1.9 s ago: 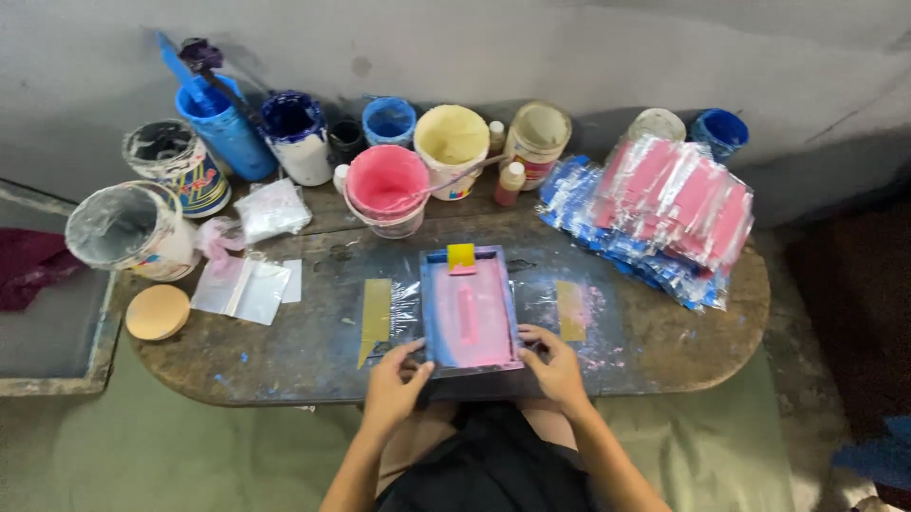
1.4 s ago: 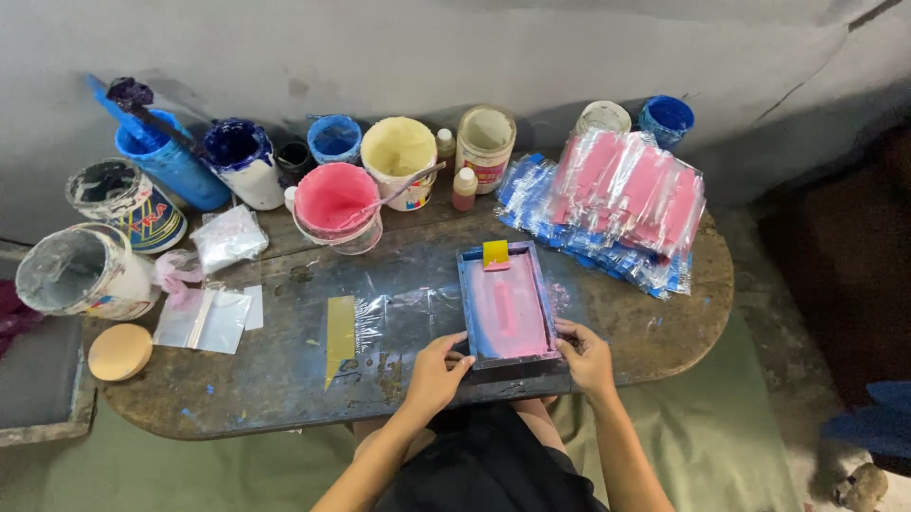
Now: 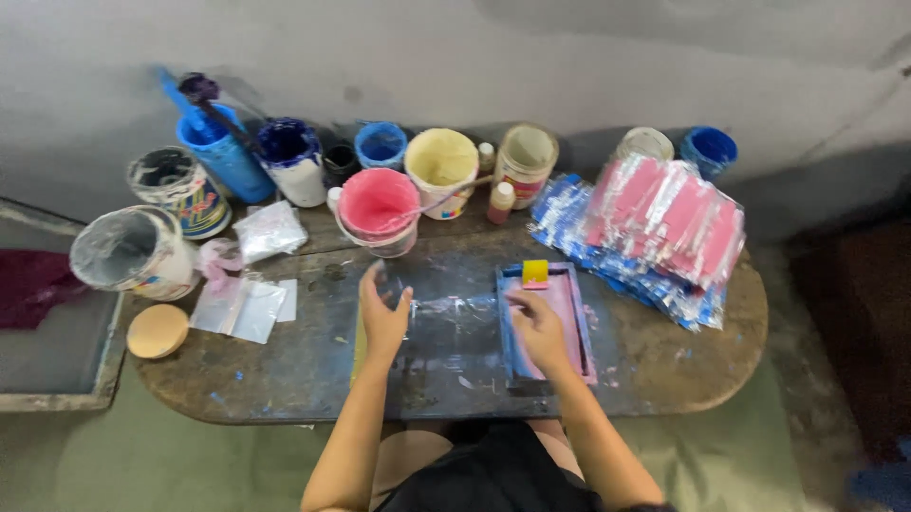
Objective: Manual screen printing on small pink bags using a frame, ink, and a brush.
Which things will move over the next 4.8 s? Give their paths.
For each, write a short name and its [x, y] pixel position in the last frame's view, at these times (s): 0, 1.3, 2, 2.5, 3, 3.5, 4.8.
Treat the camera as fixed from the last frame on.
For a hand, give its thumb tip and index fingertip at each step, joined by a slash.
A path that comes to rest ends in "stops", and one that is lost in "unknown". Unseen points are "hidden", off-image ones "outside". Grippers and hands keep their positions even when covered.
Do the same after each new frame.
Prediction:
pink ink bucket: [379, 209] [436, 249] [458, 271] [461, 273] [459, 271] [455, 270] [452, 266]
long pink-coated ink stick: [443, 201] [476, 305] [502, 319] [503, 325] [512, 317] [536, 305] [648, 335]
left hand: [409, 291]/[379, 265] [458, 271]/[415, 227] [467, 296]/[429, 247] [470, 300]/[429, 250] [468, 297]/[428, 247] [465, 291]/[428, 246] [469, 287]/[427, 239]
right hand: [515, 313]/[509, 297] [482, 304]/[487, 269] [507, 335]/[496, 324] [504, 338]/[492, 327] [527, 330]/[515, 321] [566, 322]/[555, 314] [685, 348]/[673, 341]

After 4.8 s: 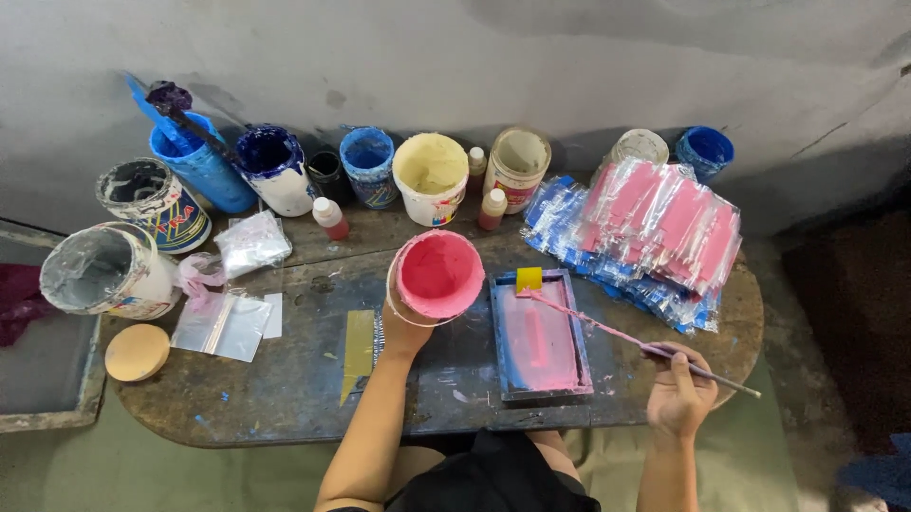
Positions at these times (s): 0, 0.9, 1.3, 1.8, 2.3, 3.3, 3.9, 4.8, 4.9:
pink ink bucket: [437, 276] [437, 275] [436, 274] [437, 274] [435, 274] [436, 273] [437, 276] [381, 250] [377, 246]
long pink-coated ink stick: [639, 344] [633, 350] [631, 347] [635, 345] [641, 345] [646, 351] [643, 337] [441, 238] [435, 226]
left hand: [456, 297]/[411, 248] [456, 298]/[409, 248] [456, 297]/[410, 248] [456, 296]/[410, 248] [453, 280]/[404, 247] [449, 283]/[403, 247] [444, 281]/[412, 249] [407, 284]/[345, 261] [396, 282]/[334, 259]
right hand: [677, 353]/[665, 346] [656, 351]/[644, 352] [656, 347]/[644, 347] [665, 342]/[655, 346] [682, 346]/[667, 352] [688, 349]/[673, 356] [698, 344]/[684, 350] [415, 303]/[418, 274] [412, 295]/[416, 264]

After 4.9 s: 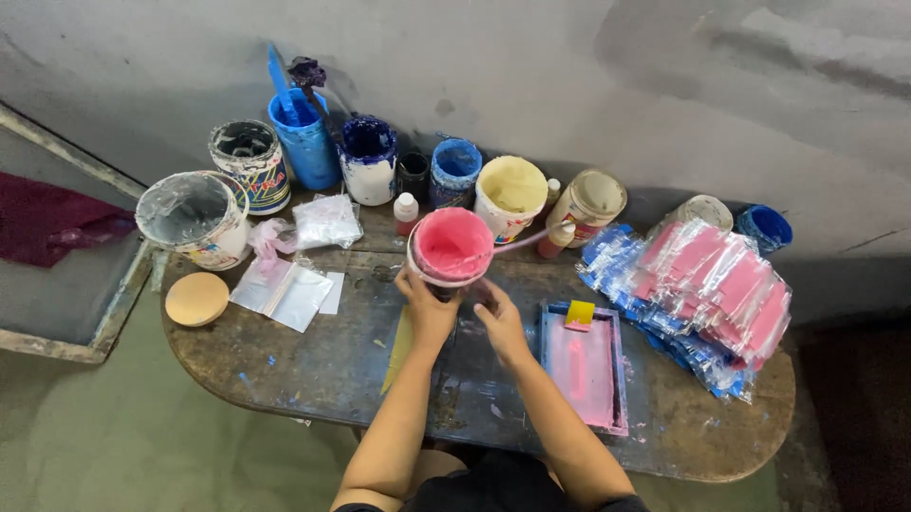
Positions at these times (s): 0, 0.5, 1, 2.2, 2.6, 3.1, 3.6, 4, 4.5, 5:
small yellow squeegee: [579, 314] [579, 314] [573, 311] [573, 370] [572, 404] [590, 318] [577, 368] [588, 405] [584, 315] [586, 307]
pink ink bucket: [451, 250] [449, 220] stops
long pink-coated ink stick: [517, 243] [513, 206] stops
left hand: [463, 289]/[411, 254] [462, 287]/[446, 270] [546, 375]/[548, 328] [552, 392]/[549, 332] [549, 389]/[549, 331] [551, 392]/[548, 334] [551, 391]/[547, 334] [550, 388]/[549, 333] [552, 393]/[550, 333] [555, 384]/[545, 326]
right hand: [473, 304]/[480, 276] [544, 306]/[539, 284] [585, 310]/[580, 297] [585, 375]/[573, 367] [586, 411]/[572, 399] [602, 321]/[590, 314] [596, 375]/[576, 366] [599, 410]/[581, 406] [590, 308]/[578, 304] [612, 351]/[604, 335]

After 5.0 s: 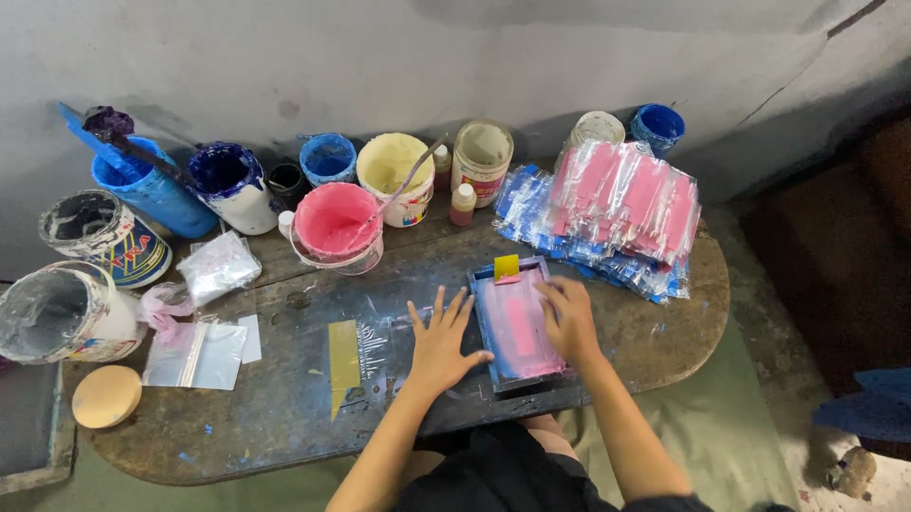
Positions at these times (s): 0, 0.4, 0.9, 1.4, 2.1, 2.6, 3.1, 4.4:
blue screen printing frame: [521, 323] [521, 323] [522, 320] [530, 317] [536, 311] [456, 332] [474, 330] [476, 336]
small yellow squeegee: [507, 267] [507, 267] [507, 267] [518, 262] [521, 253] [440, 277] [461, 275] [460, 277]
left hand: [495, 354]/[471, 299] [474, 335]/[464, 304] [475, 338]/[469, 306] [475, 338]/[472, 305] [436, 338]/[434, 323] [382, 362]/[382, 347] [368, 360]/[362, 343] [446, 362]/[432, 315]
right hand: [544, 300]/[532, 288] [550, 369]/[540, 357] [521, 384]/[522, 377] [536, 383]/[531, 378] [524, 379]/[529, 376] [458, 398]/[456, 397] [469, 396]/[467, 390] [466, 276]/[462, 263]

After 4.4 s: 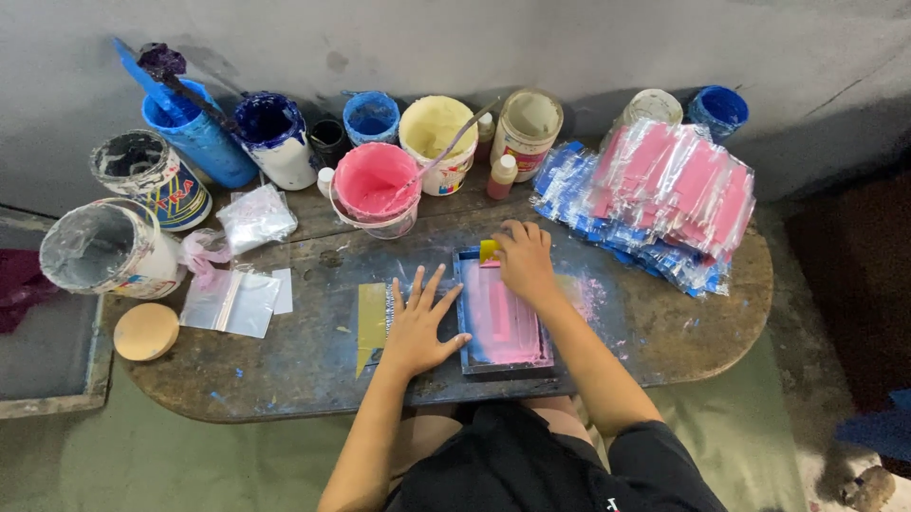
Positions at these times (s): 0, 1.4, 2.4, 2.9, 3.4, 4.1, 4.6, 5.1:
small yellow squeegee: [490, 253] [478, 272] [507, 354] [492, 259] [493, 328] [504, 265] [525, 350] [514, 259]
right hand: [497, 253]/[494, 238] [489, 268]/[482, 267] [526, 357]/[516, 355] [499, 259]/[501, 258] [507, 327]/[498, 325] [516, 261]/[510, 263] [537, 345]/[526, 344] [525, 256]/[520, 257]

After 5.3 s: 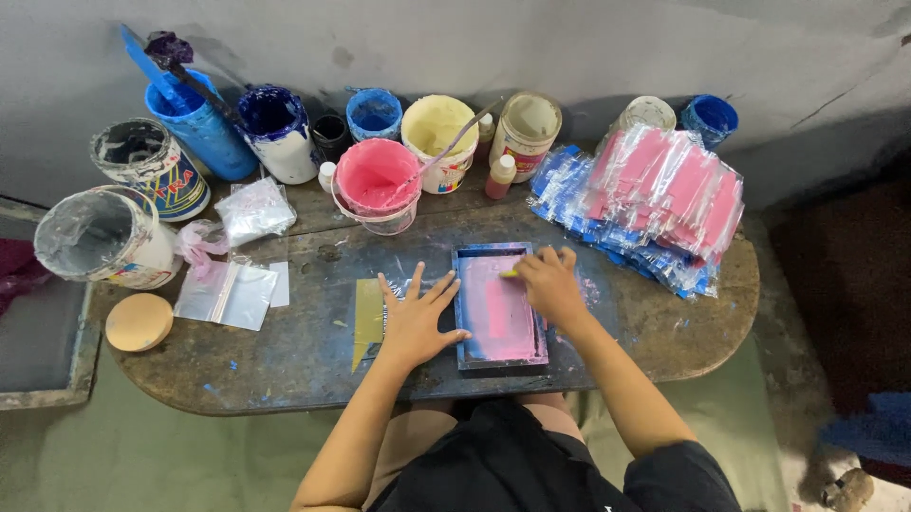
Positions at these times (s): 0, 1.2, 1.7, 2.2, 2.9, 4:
blue screen printing frame: [500, 307] [500, 307] [500, 307] [497, 301] [499, 298] [444, 294]
small yellow squeegee: [510, 274] [487, 248] [490, 246] [490, 246] [491, 243] [434, 237]
left hand: [470, 333]/[458, 283] [468, 333]/[457, 282] [465, 323]/[442, 297] [467, 314]/[446, 321] [461, 307]/[449, 319] [405, 309]/[395, 321]
right hand: [526, 274]/[518, 276] [491, 245]/[491, 233] [581, 281]/[568, 275] [564, 313]/[550, 307] [562, 312]/[551, 310] [574, 294]/[567, 293]

